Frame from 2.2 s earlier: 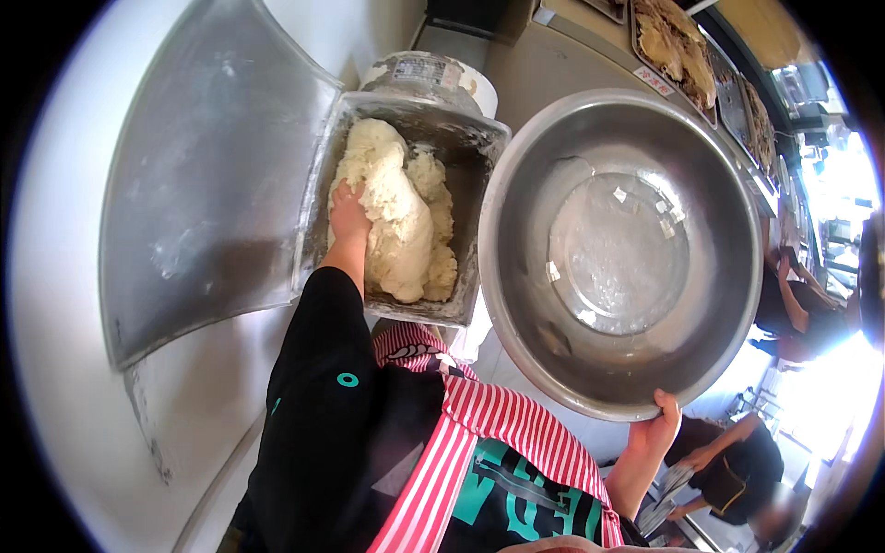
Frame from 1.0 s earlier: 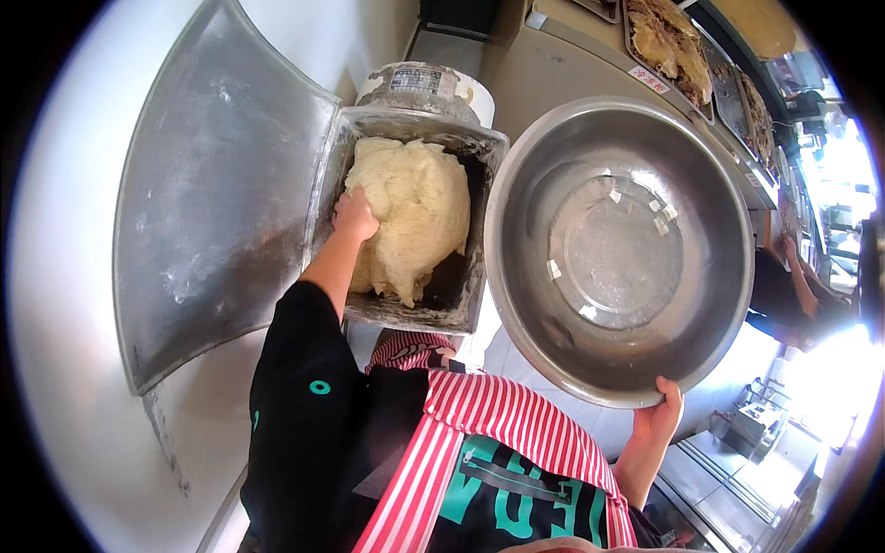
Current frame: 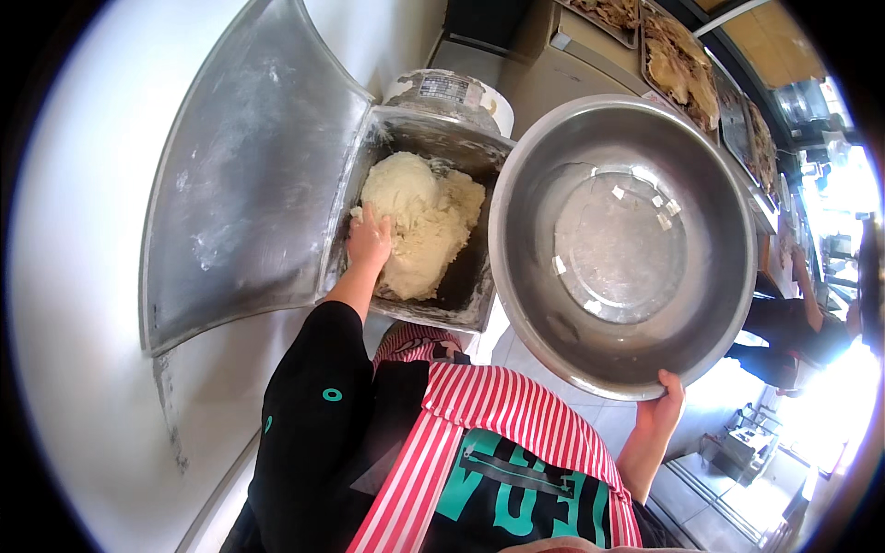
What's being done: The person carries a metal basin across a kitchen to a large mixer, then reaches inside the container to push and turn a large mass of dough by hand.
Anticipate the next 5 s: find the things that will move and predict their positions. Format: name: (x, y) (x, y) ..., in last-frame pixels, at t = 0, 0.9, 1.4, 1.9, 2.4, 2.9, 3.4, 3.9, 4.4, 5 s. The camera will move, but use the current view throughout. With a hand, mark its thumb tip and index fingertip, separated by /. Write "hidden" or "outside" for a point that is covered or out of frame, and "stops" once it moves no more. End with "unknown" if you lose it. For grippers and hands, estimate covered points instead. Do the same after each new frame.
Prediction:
large round metal basin: (622, 247) (629, 258) (630, 266) (627, 257) (634, 251) (637, 262) stops
left hand: (390, 220)/(367, 204) (411, 224)/(398, 193) (421, 213)/(418, 198) (405, 219)/(379, 196) (404, 220)/(371, 198) (422, 241)/(390, 200) (402, 222)/(377, 187) (386, 212)/(372, 185) (401, 220)/(368, 197) (441, 231)/(418, 195)
right hand: (663, 373)/(669, 351) (660, 387)/(667, 365) (658, 389)/(665, 371) (661, 381)/(667, 359) (667, 377)/(671, 356) (662, 389)/(669, 367) stops

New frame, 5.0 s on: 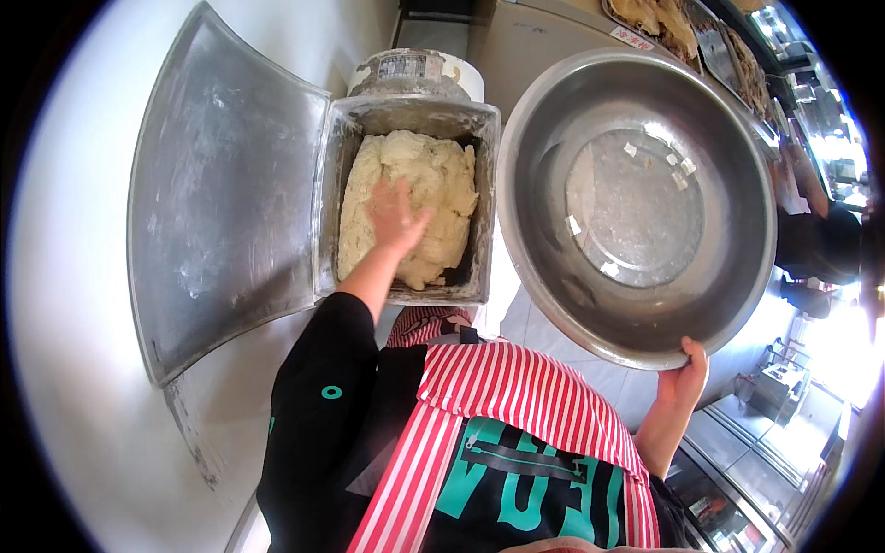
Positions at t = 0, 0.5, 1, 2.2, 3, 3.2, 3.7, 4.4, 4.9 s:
left hand: (428, 210)/(398, 179) (474, 167)/(450, 129) (434, 183)/(427, 164) (420, 213)/(400, 171) (367, 210)/(354, 175) (402, 209)/(369, 171) (386, 203)/(376, 176) (411, 188)/(367, 159) (404, 167)/(397, 159)
right hand: (686, 341)/(689, 318) (692, 346)/(695, 324) (686, 346)/(692, 322) (694, 334)/(693, 309) (689, 344)/(691, 319) (691, 341)/(691, 320) (693, 324)/(696, 298) (697, 334)/(695, 314) (699, 324)/(697, 304)

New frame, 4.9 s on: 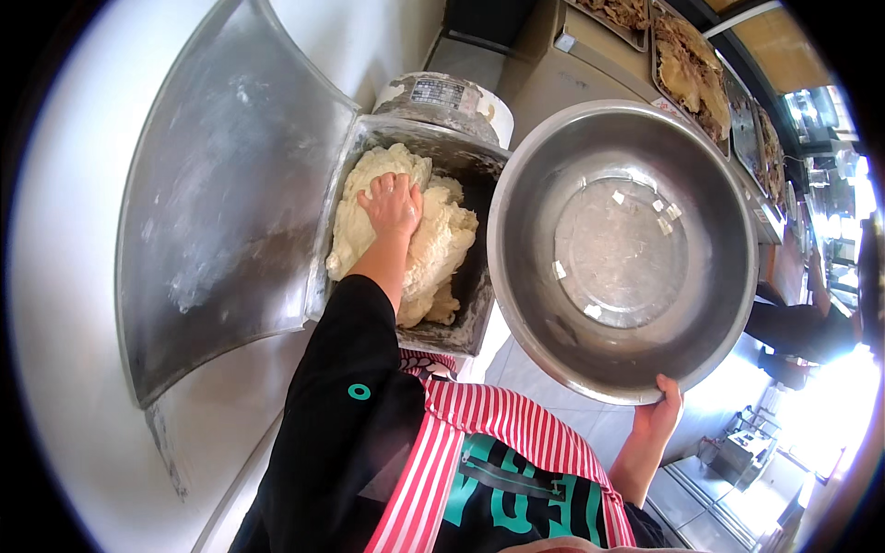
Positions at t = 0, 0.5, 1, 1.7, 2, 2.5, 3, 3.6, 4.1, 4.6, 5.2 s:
large round metal basin: (622, 252) (618, 268) (624, 257) (628, 256) (629, 257) (628, 235) (626, 210) (626, 209) (621, 237) (618, 238) (610, 252)
left hand: (411, 191)/(406, 182) (423, 208)/(412, 178) (407, 237)/(413, 210) (393, 276)/(387, 252) (407, 279)/(400, 255) (392, 270)/(395, 253) (393, 272)/(396, 255) (395, 275)/(401, 248) (392, 269)/(384, 229) (397, 263)/(375, 230) (390, 258)/(370, 241)
right hand: (664, 377)/(665, 359) (655, 387)/(659, 370) (660, 391)/(673, 369) (645, 387)/(657, 367) (649, 389)/(662, 368) (666, 386)/(680, 361) (673, 377)/(695, 347) (689, 376)/(718, 345) (681, 384)/(711, 359) (682, 384)/(709, 357) (679, 396)/(708, 374)

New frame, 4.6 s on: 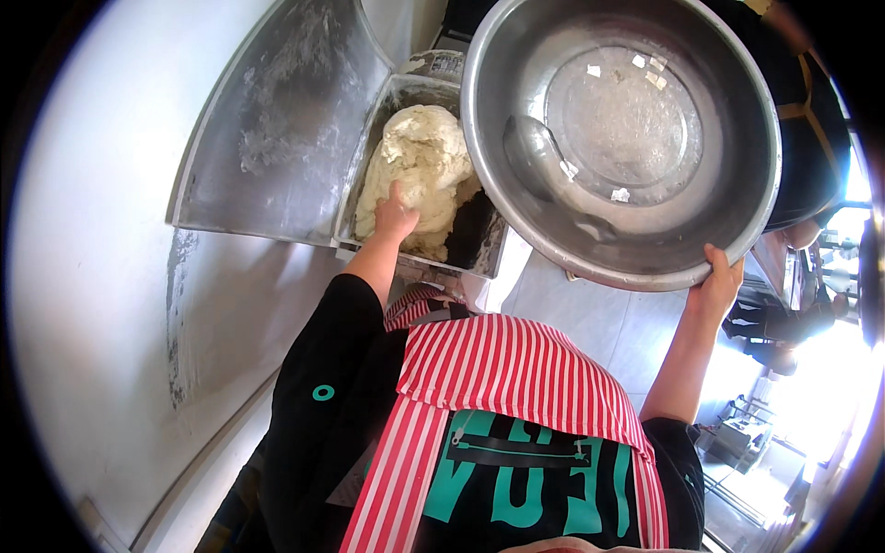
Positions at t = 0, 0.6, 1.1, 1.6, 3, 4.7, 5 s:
large round metal basin: (621, 131) (617, 125) (617, 115) (632, 96) (638, 144) (578, 184) (619, 196)
large mass of pale dough: (416, 180) (413, 179) (416, 175) (423, 173) (434, 181) (415, 198) (415, 198)
left hand: (414, 211)/(392, 180) (406, 207)/(386, 194) (408, 204)/(379, 181) (406, 203)/(379, 181) (411, 196)/(394, 170) (496, 242)/(494, 222) (507, 221)/(503, 202)
right hand: (711, 247)/(725, 225) (714, 240)/(730, 218) (725, 241)/(742, 215) (739, 224)/(758, 203) (726, 269)/(741, 252) (657, 265)/(652, 243) (675, 291)/(672, 272)

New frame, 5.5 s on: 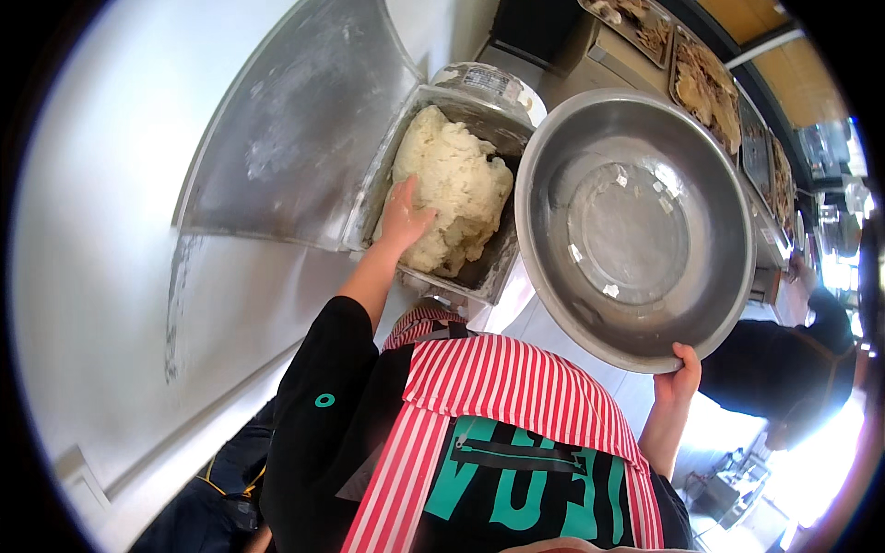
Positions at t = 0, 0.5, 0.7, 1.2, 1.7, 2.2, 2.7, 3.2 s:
large round metal basin: (635, 231) (641, 256) (641, 261) (641, 237) (639, 236) (643, 253) (643, 253) (639, 241)
large mass of pale dough: (445, 189) (452, 191) (456, 189) (458, 177) (446, 188) (447, 200) stops
left hand: (433, 212)/(415, 175) (431, 192)/(434, 170) (427, 193)/(431, 176) (460, 197)/(460, 160) (413, 185)/(417, 171) (417, 195)/(416, 176) (449, 218)/(442, 185) (408, 227)/(400, 209)
right hand: (677, 346)/(678, 325) (673, 365)/(672, 357) (672, 368)/(672, 358) (681, 343)/(679, 330) (684, 338)/(682, 327) (683, 359)/(682, 343) (681, 360)/(681, 346) (681, 350)/(680, 338)

